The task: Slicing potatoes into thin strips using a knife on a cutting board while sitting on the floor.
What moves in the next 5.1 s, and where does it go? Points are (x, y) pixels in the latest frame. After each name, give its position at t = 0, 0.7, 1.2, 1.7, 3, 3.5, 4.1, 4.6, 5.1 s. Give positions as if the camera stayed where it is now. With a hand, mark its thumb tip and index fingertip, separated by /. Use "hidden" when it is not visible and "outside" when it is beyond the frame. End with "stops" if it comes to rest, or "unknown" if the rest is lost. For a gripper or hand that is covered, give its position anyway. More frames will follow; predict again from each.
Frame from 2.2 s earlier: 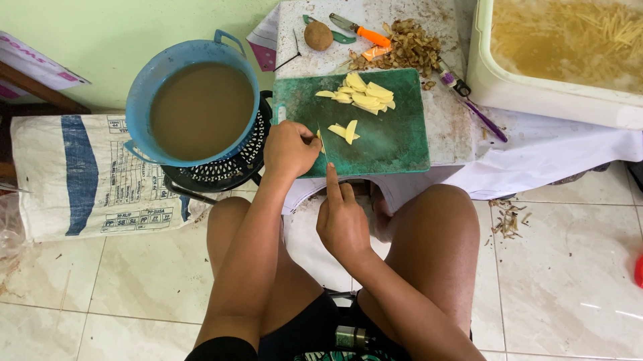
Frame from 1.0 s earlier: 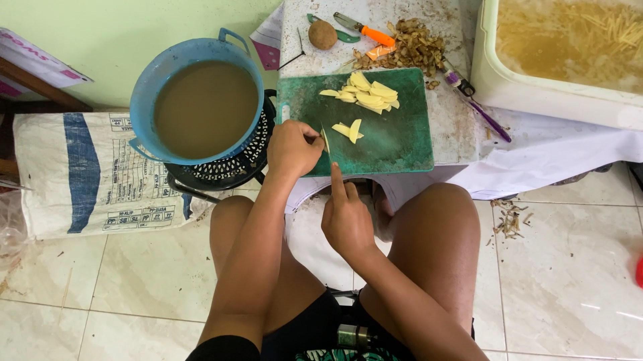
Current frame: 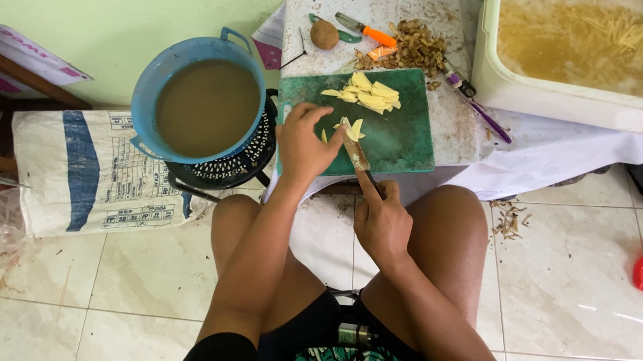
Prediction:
black-handled kitchen knife: (360, 160) (365, 162) (346, 166) (337, 161) (332, 154) (330, 146) (336, 162) (360, 158) (360, 156)
left hand: (341, 129)/(331, 111) (354, 121)/(340, 108) (318, 139)/(320, 138) (323, 137)/(318, 131) (322, 137)/(317, 135) (320, 138)/(319, 136) (321, 138)/(321, 135) (325, 129)/(320, 120) (356, 129)/(339, 105)
right hand: (371, 197)/(360, 169) (375, 197)/(365, 167) (352, 197)/(350, 165) (346, 200)/(340, 168) (338, 196)/(335, 160) (336, 186)/(335, 150) (344, 211)/(340, 173) (369, 197)/(359, 166) (371, 194)/(359, 166)

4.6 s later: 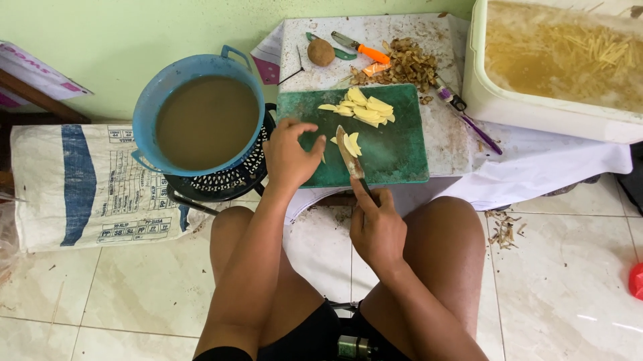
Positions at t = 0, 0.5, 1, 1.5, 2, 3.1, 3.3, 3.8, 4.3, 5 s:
black-handled kitchen knife: (354, 167) (354, 165) (347, 163) (334, 169) (328, 169) (326, 163) (325, 159) (329, 174) (355, 162) (358, 159)
left hand: (320, 140)/(316, 132) (350, 139)/(333, 117) (316, 137)/(316, 137) (317, 152)/(315, 149) (316, 152)/(315, 150) (317, 152)/(318, 151) (316, 151)/(318, 151) (315, 151)/(318, 151) (335, 137)/(326, 122) (333, 127)/(341, 115)
right hand: (364, 205)/(354, 175) (365, 202)/(353, 175) (358, 202)/(351, 170) (342, 205)/(336, 174) (334, 208)/(331, 176) (332, 206)/(330, 171) (331, 200)/(330, 165) (337, 220)/(334, 185) (365, 201)/(353, 171) (365, 196)/(359, 167)

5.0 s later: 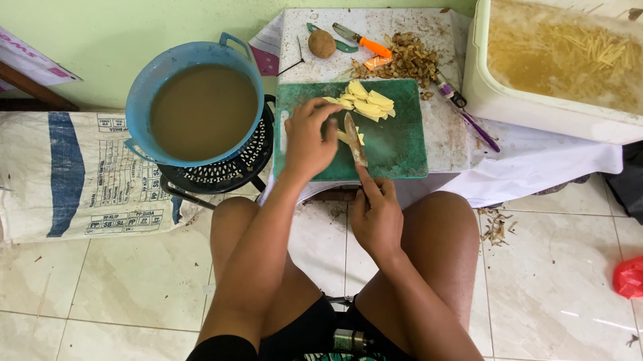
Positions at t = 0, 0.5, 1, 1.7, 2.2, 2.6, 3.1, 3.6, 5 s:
black-handled kitchen knife: (359, 154) (352, 160) (340, 170) (337, 171) (337, 171) (327, 167) (325, 166) (324, 166) (334, 177)
left hand: (334, 121)/(343, 110) (314, 144)/(319, 145) (312, 154)/(314, 149) (311, 147)/(317, 141) (312, 152)/(315, 143) (312, 153)/(315, 143) (310, 151)/(315, 145) stops
right hand: (365, 192)/(360, 163) (359, 195)/(354, 165) (344, 201)/(343, 169) (345, 201)/(342, 172) (342, 200)/(340, 170) (334, 202)/(330, 171) (332, 204)/(328, 173) (331, 204)/(327, 173) (345, 219)/(339, 185)

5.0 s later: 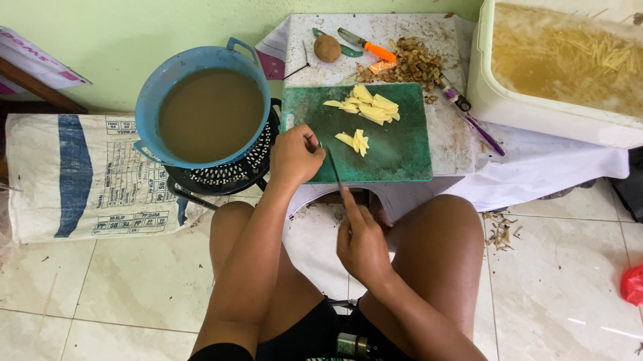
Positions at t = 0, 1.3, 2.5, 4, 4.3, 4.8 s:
black-handled kitchen knife: (338, 178) (374, 168) (370, 175) (345, 176) (344, 178) (341, 170)
small peeled potato piece: (320, 146) (325, 153) (327, 149) (333, 161) stops
small bunch of potato slices: (355, 141) (356, 142) (369, 126) stops
left hand: (316, 153)/(315, 149) (326, 135)/(314, 126) (318, 156)/(319, 142) (332, 166)/(331, 165) stops
right hand: (348, 221)/(342, 187) (396, 191)/(387, 174) (376, 200)/(378, 182) (361, 213)/(351, 183) (361, 216)/(350, 185) (357, 208)/(346, 178)

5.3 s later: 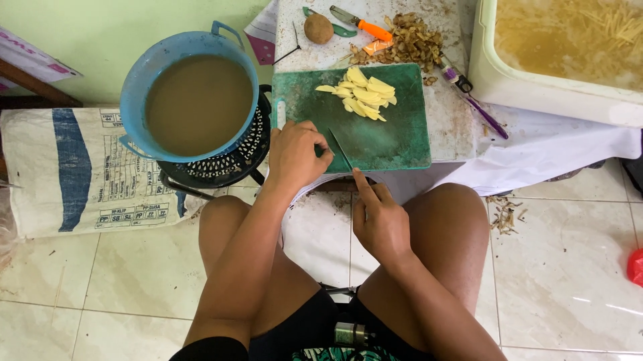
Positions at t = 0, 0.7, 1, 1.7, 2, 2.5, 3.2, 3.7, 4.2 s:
black-handled kitchen knife: (348, 160) (339, 163) (339, 163) (337, 162) (350, 162) (340, 163) (341, 163) (350, 173) (380, 168)
left hand: (326, 152)/(325, 153) (324, 151)/(322, 151) (323, 152)/(321, 152) (321, 153)/(314, 151) (322, 155)/(313, 150) (314, 154)/(310, 149) (324, 151)/(312, 150) (319, 141)/(308, 141) (325, 118)/(330, 109)
right hand: (366, 197)/(356, 167) (362, 203)/(349, 172) (361, 203)/(348, 171) (358, 199)/(345, 169) (368, 198)/(355, 168) (362, 201)/(350, 171) (362, 199)/(350, 170) (364, 204)/(356, 174) (389, 200)/(386, 170)

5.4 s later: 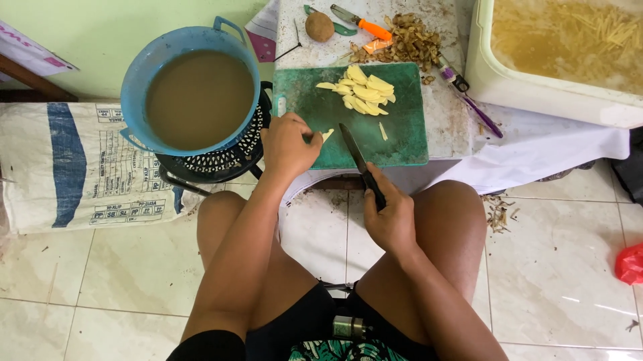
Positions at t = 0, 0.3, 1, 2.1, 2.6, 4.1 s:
black-handled kitchen knife: (362, 164) (354, 164) (346, 160) (336, 157) (333, 147) (338, 159)
right hand: (372, 193)/(367, 164) (364, 193)/(362, 164) (361, 193)/(351, 164) (354, 199)/(344, 168) (348, 188)/(339, 158) (354, 199)/(344, 167)

